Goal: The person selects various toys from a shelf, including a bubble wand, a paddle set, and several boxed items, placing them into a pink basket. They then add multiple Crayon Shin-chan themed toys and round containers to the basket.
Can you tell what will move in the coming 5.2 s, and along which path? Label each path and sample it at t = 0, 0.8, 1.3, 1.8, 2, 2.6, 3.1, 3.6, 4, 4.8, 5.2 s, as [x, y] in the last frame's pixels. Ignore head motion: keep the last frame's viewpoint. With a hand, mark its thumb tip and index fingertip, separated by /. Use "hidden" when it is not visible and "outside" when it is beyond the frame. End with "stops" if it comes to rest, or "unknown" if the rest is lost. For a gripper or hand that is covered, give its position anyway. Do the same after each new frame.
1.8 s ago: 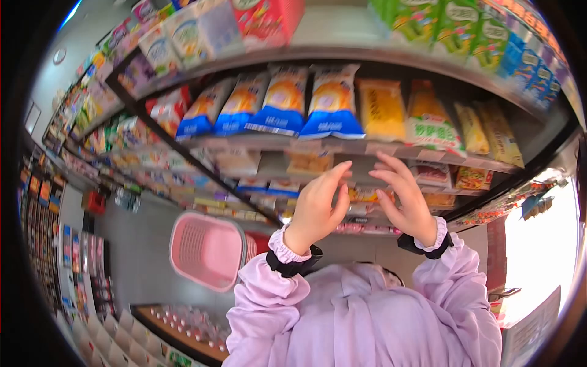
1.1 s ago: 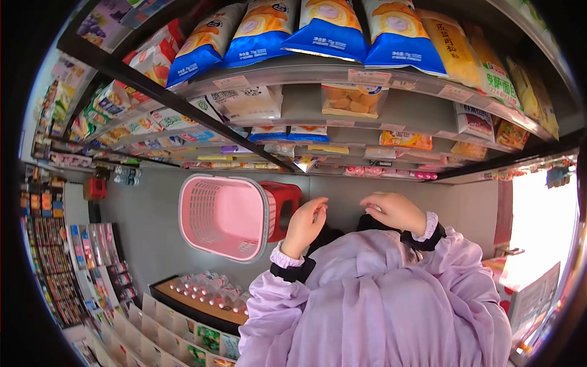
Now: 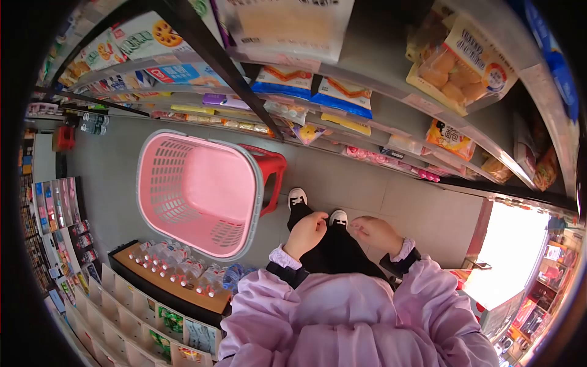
purple toy blister pack with balls: [308, 133] [308, 133] [303, 128] [307, 130] [309, 130] [306, 128] [310, 127] [317, 127] [323, 133] [321, 140] [321, 186]
left hand: [322, 224]/[324, 216] [301, 147]/[302, 148] [305, 136]/[304, 134] [310, 145]/[309, 140] [310, 143]/[309, 138] [300, 136]/[304, 133] [302, 132]/[304, 129] [302, 129]/[307, 133] [301, 129]/[305, 131] [314, 149]/[313, 139] [315, 203]/[313, 193]
right hand: [357, 233]/[355, 226] [337, 136]/[339, 132] [336, 127]/[336, 120] [339, 131]/[338, 129] [339, 130]/[338, 127] [347, 119]/[340, 117] [353, 118]/[343, 116] [349, 126]/[344, 122] [350, 138]/[347, 136] [346, 151]/[343, 147] [354, 194]/[347, 189]

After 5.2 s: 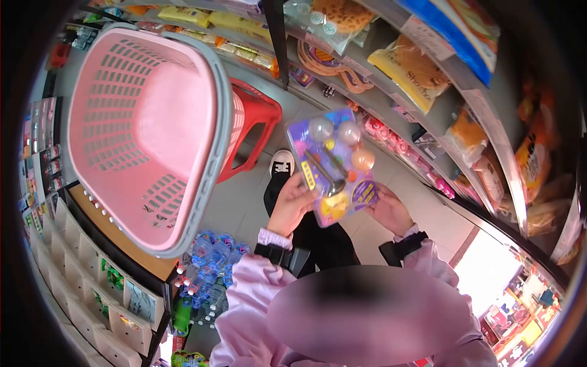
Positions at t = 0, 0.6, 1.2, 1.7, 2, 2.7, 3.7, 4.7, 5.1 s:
purple toy blister pack with balls: [333, 165] [206, 250] [129, 119] [185, 110] [193, 113] [179, 97] stops
purple pan-shaped toy food pack: [326, 61] [326, 61] [326, 61] [326, 61] [326, 61] [326, 61] [331, 63] [344, 107] [350, 180]
left hand: [317, 191]/[317, 171] [184, 353]/[156, 299] [107, 136]/[111, 123] [171, 134]/[171, 121] [176, 137]/[177, 136] [301, 111]/[313, 65] [333, 126]/[334, 120] [326, 122]/[328, 117] [316, 203]/[318, 189]
right hand: [380, 194]/[369, 181] [348, 345]/[334, 315] [147, 120]/[152, 111] [139, 159]/[135, 142] [148, 174]/[141, 149] [362, 139]/[355, 134] [378, 83]/[374, 82] [391, 139]/[385, 128] [399, 184]/[388, 173]

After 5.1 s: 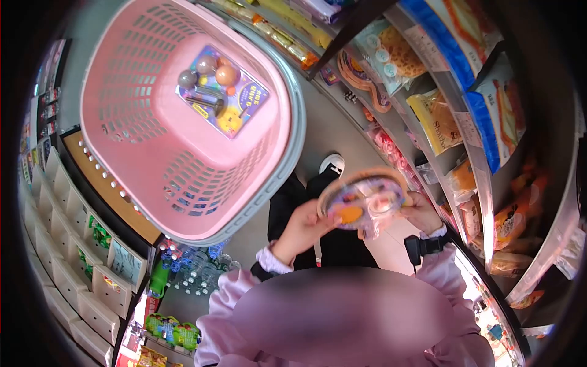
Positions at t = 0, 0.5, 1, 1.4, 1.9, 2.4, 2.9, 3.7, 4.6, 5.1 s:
purple pan-shaped toy food pack: [365, 202] [150, 100] [187, 79] [211, 81] stops
purple pan-shaped toy food pack: [358, 75] [358, 75] [358, 75] [358, 75] [358, 75] [358, 75] [358, 75] [363, 83] [370, 187] [151, 93]
left hand: [338, 218]/[341, 206] [97, 142]/[120, 106] [158, 83]/[165, 78] [170, 89]/[171, 95] [197, 132]/[210, 62] [376, 148]/[381, 140] [358, 150]/[361, 144] [350, 153]/[353, 148] [326, 223]/[328, 201] [113, 126]/[128, 113]
right hand: [400, 211]/[393, 200] [294, 188]/[328, 16] [213, 177]/[204, 130] [355, 174]/[353, 166] [380, 181]/[376, 171] [397, 152]/[395, 145] [389, 121]/[391, 113] [393, 116]/[391, 108] [411, 233]/[406, 220] [205, 169]/[204, 139]

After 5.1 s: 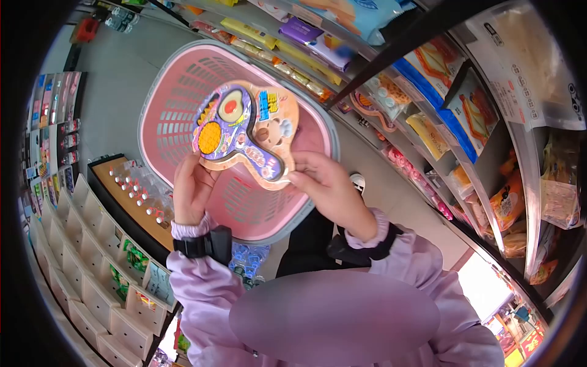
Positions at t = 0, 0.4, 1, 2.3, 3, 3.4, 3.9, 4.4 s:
purple pan-shaped toy food pack: [245, 130] [239, 118] [245, 116] [246, 123] stops
purple pan-shaped toy food pack: [369, 106] [369, 106] [369, 106] [369, 106] [369, 106] [370, 104] [384, 150] [379, 181]
left hand: [195, 152]/[206, 143] [203, 124]/[210, 121] [218, 121]/[218, 118] [377, 176]/[377, 170] [371, 174]/[371, 168] [368, 179]/[369, 174] [370, 168]/[372, 169] [362, 224]/[360, 209]
right hand: [290, 175]/[285, 159] [255, 150]/[253, 151] [264, 164]/[259, 145] [404, 159]/[401, 154] [395, 131]/[397, 130] [395, 125]/[394, 120] [411, 185]/[408, 175] [417, 225]/[412, 216]

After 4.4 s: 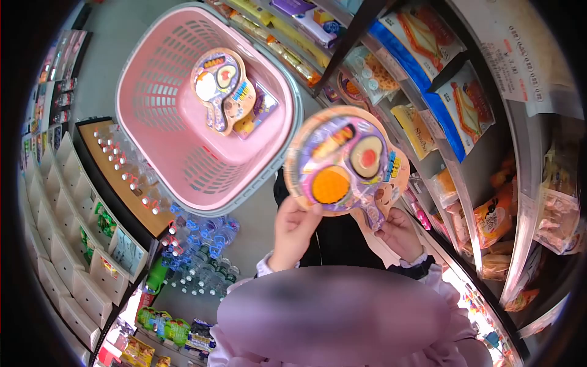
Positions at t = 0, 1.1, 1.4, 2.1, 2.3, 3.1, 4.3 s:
purple pan-shaped toy food pack: [347, 165] [219, 86] stops
pink pan-shaped toy food pack: [349, 88] [349, 88] [349, 88] [349, 88] [349, 88] [355, 93] [304, 156]
left hand: [317, 209]/[317, 191] [187, 80]/[192, 82] [193, 84]/[192, 75] [356, 198]/[360, 182] [351, 176]/[351, 165] [333, 159]/[335, 154] [284, 197]/[280, 164]
right hand: [386, 224]/[381, 213] [210, 145]/[209, 131] [263, 143]/[256, 135] [383, 162]/[382, 156] [382, 145]/[384, 140] [372, 116]/[377, 113] [374, 212]/[373, 191]

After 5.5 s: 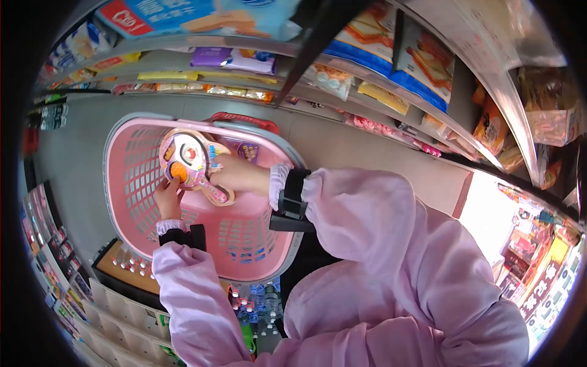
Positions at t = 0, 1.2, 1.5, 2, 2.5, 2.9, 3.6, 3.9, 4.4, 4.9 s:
small purple and pink cartoon box: hidden hidden [391, 114] [393, 119] [395, 126] [397, 156] [376, 241] [273, 255] [242, 229] [223, 189]
left hand: [176, 176]/[176, 174] [395, 185]/[397, 175] [380, 162]/[380, 153] [393, 115]/[391, 107] [396, 135]/[389, 120] [395, 174]/[388, 160] [360, 299]/[331, 253] [258, 284]/[243, 260] [235, 251]/[219, 231] [240, 215]/[199, 192]
right hand: [214, 179]/[215, 174] [420, 179]/[416, 171] [401, 149]/[401, 138] [397, 119]/[395, 114] [397, 138]/[401, 124] [398, 177]/[401, 160] [402, 262]/[400, 229] [320, 284]/[325, 246] [282, 244]/[280, 203] [258, 189]/[237, 162]

